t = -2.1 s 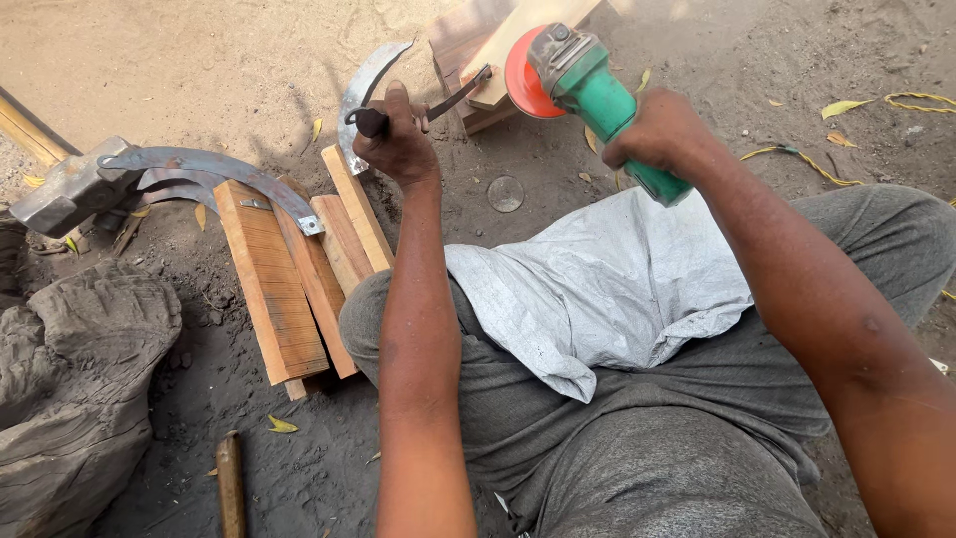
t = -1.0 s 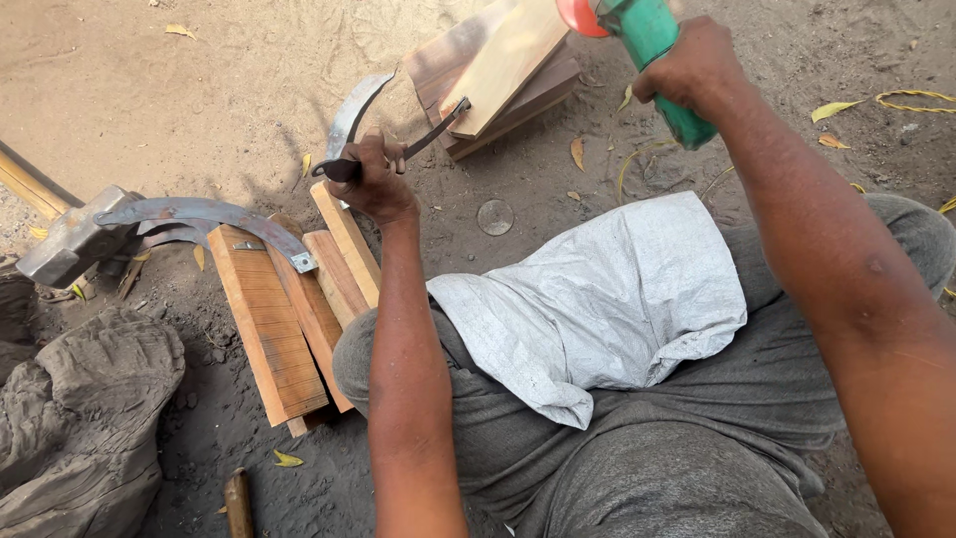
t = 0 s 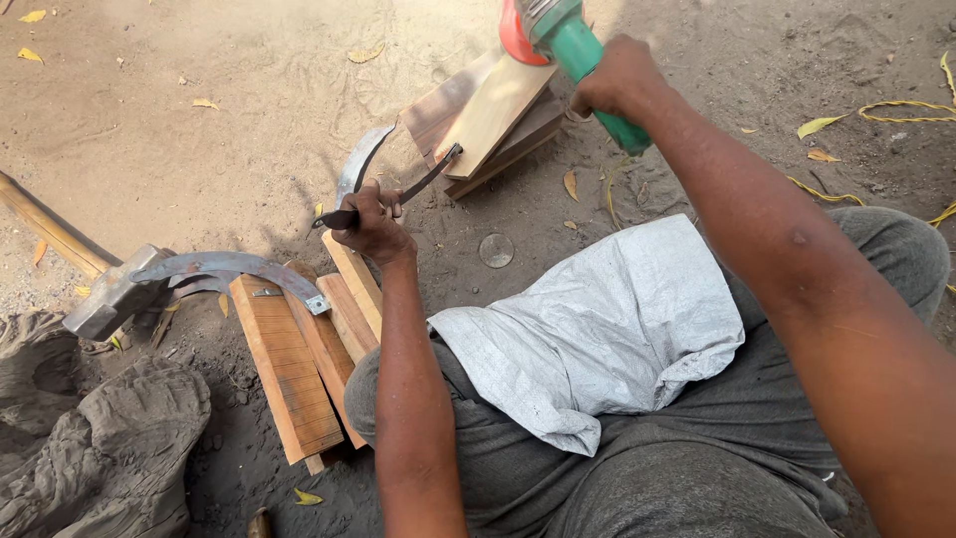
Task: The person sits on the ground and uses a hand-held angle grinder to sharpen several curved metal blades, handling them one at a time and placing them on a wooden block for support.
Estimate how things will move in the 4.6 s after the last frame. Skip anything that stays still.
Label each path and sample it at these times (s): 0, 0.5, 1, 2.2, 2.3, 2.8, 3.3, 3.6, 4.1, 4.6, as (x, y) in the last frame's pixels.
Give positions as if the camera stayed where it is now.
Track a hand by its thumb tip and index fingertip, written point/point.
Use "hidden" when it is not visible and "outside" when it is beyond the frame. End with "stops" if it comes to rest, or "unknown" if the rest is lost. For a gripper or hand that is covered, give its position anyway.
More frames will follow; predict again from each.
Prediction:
green angle grinder with red disc: (574, 48) (564, 127) (630, 72) (697, 62) (681, 72) (551, 166) (602, 79) (662, 61) (604, 115) (611, 129)
curved metal blade with pale wooden base: (453, 152) (454, 152) (458, 152) (456, 171) (460, 168) (449, 180) (455, 176) (455, 178) (448, 163) (443, 179)
left hand: (370, 186)/(378, 207) (370, 184)/(379, 201) (372, 186)/(378, 208) (317, 193)/(350, 199) (316, 195)/(343, 188) (306, 207)/(341, 200) (305, 214)/(342, 207) (305, 216)/(341, 212) (275, 189)/(319, 186) (275, 197)/(320, 198)
right hand: (582, 111)/(609, 83) (588, 185)/(605, 160) (640, 135)/(663, 108) (696, 128)/(702, 109) (681, 131)/(688, 111) (595, 220)/(594, 179) (628, 137)/(645, 102) (646, 92)/(672, 63) (644, 170)/(647, 138) (645, 188)/(655, 159)

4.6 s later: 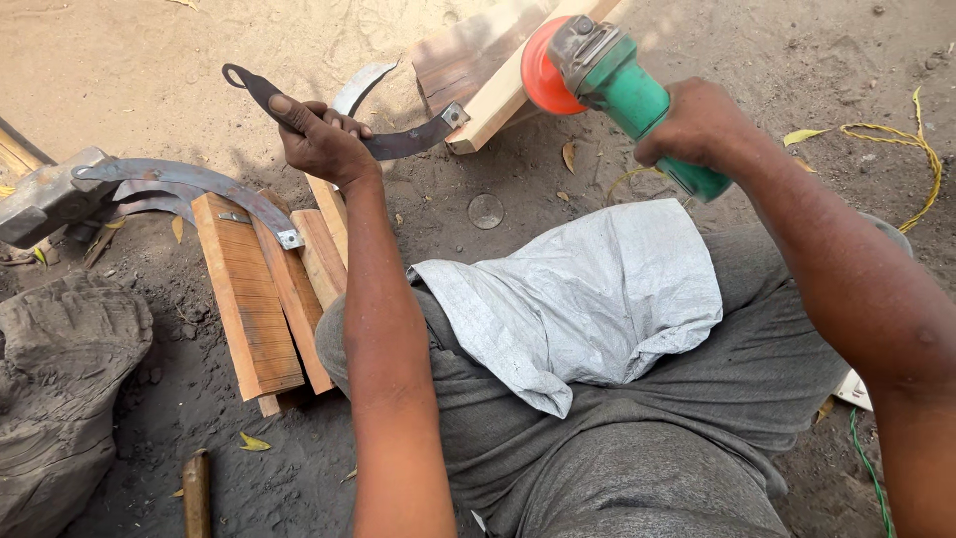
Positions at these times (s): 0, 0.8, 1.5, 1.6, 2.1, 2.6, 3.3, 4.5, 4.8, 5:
green angle grinder with red disc: (627, 97) (701, 64) (674, 94) (672, 69) (665, 91) (659, 120) (716, 71) (616, 65) (674, 28) (714, 14)
curved metal blade with pale wooden base: (454, 118) (455, 116) (435, 104) (438, 104) (434, 114) (440, 117) (472, 125) (500, 127) stops
left hand: (275, 100)/(321, 114) (258, 106)/(305, 120) (293, 80)/(308, 125) (295, 82)/(312, 128) (287, 95)/(313, 145) (295, 141)/(322, 150) (450, 190)/(452, 196) (484, 181)/(479, 195) stops
right hand: (650, 161)/(662, 135) (693, 108)/(684, 99) (674, 145)/(674, 131) (669, 122)/(670, 110) (669, 144)/(669, 131) (653, 167)/(653, 152) (697, 134)/(699, 117) (625, 130)/(639, 109) (666, 89)/(687, 73) (697, 64)/(718, 41)

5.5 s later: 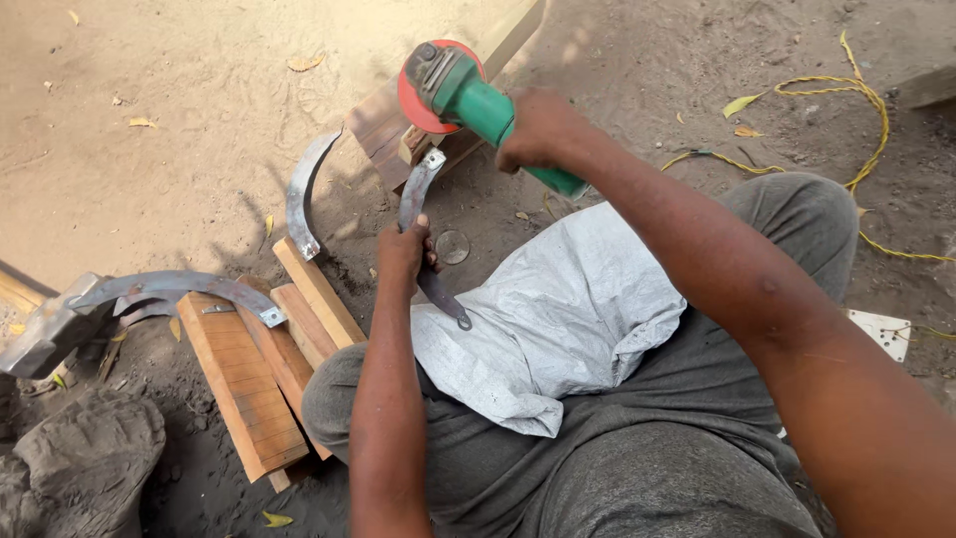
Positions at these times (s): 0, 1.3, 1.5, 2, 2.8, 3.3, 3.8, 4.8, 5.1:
green angle grinder with red disc: (480, 109) (581, 37) (571, 64) (511, 95) (532, 58) (589, 54) (616, 78) (510, 145) (564, 102)
curved metal blade with pale wooden base: (433, 157) (386, 161) (391, 168) (408, 155) (401, 162) (402, 164) (372, 129) (394, 175) (398, 178)
left hand: (425, 215)/(425, 233) (381, 230)/(382, 247) (382, 225)/(384, 240) (393, 206)/(395, 217) (386, 212)/(386, 226) (382, 215)/(382, 229) (356, 195)/(352, 197) (370, 205)/(367, 216) (373, 209)/(371, 217)
right hand: (509, 167)/(514, 122) (567, 99)/(563, 95) (563, 122)/(566, 117) (522, 151)/(530, 116) (550, 116)/(561, 92) (580, 69)/(581, 54) (608, 116)/(604, 103) (535, 195)/(535, 170) (573, 156)/(577, 134)

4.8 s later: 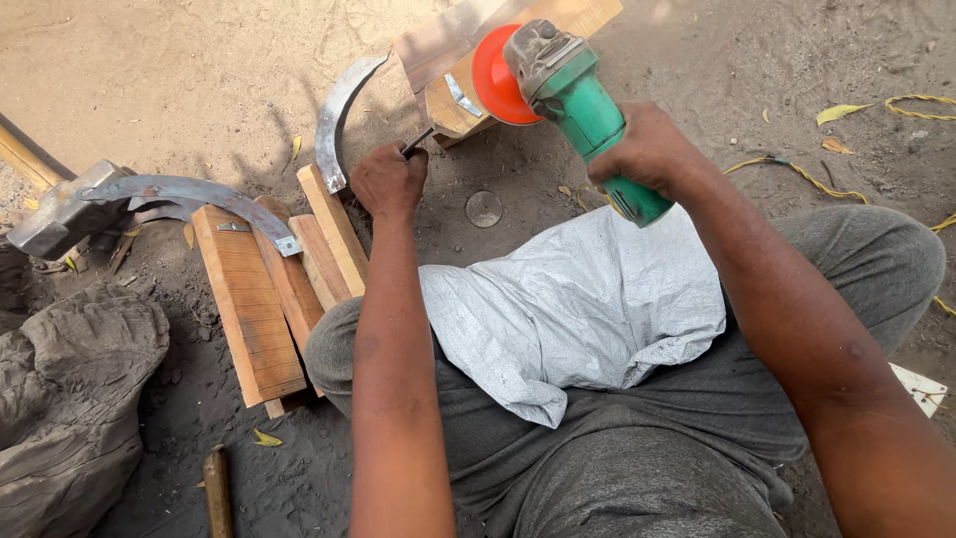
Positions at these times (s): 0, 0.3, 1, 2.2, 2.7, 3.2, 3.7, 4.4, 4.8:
green angle grinder with red disc: (584, 114) (657, 72) (561, 91) (599, 83) (646, 93) (621, 71) (629, 25) (679, 23) (669, 73)
curved metal blade with pale wooden base: (447, 123) (450, 127) (453, 130) (448, 128) (449, 126) (446, 120) (446, 127) (442, 129) (459, 105)
left hand: (416, 151)/(411, 162) (419, 157)/(415, 165) (423, 158)/(417, 165) (422, 160)/(417, 167) (422, 157)/(416, 162) (418, 158)/(415, 167) (418, 162)/(415, 170) (417, 153)/(413, 169) (438, 149)/(415, 159)
right hand: (599, 178)/(605, 147) (652, 139)/(662, 112) (572, 153)/(577, 121) (603, 146)/(609, 120) (643, 158)/(659, 127) (623, 135)/(634, 113) (624, 93)/(640, 77) (679, 87)/(681, 74) (661, 132)/(665, 107)

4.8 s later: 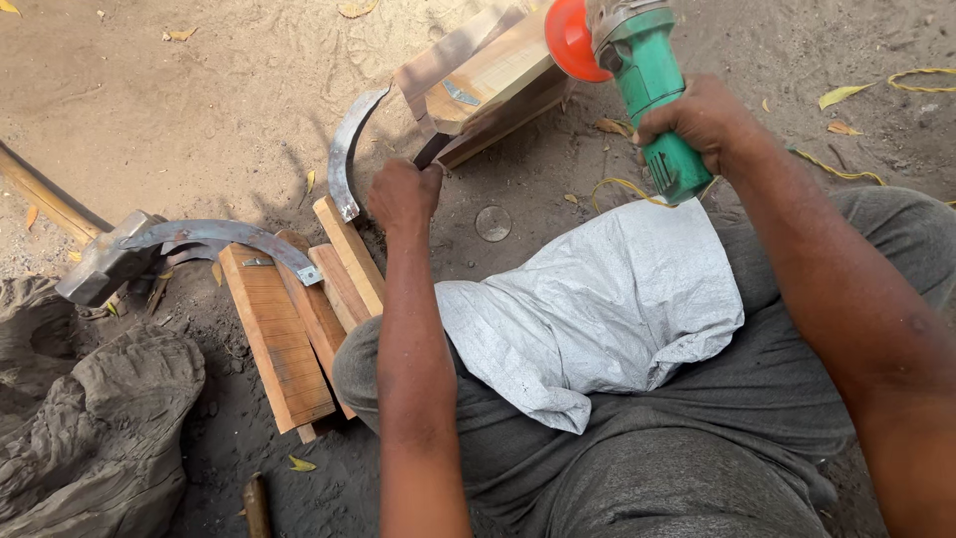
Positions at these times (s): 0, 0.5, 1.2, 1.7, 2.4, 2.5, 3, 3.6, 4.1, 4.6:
green angle grinder with red disc: (648, 81) (533, 134) (683, 48) (682, 92) (571, 64) (535, 86) (589, 38) (660, 100) (563, 134) (585, 66)
curved metal blade with pale wooden base: (451, 126) (446, 134) (451, 128) (433, 138) (449, 159) (450, 156) (451, 154) (442, 148) stops
left hand: (434, 169)/(413, 180) (444, 174)/(426, 182) (438, 180)/(422, 190) (413, 173)/(398, 180) stops
right hand: (646, 137)/(648, 113) (566, 197)/(569, 160) (678, 111)/(687, 86) (681, 134)/(671, 123) (601, 110)/(603, 88) (574, 134)/(571, 111) (618, 97)/(625, 73) (652, 153)/(655, 134) (574, 198)/(578, 172) (587, 129)/(597, 110)

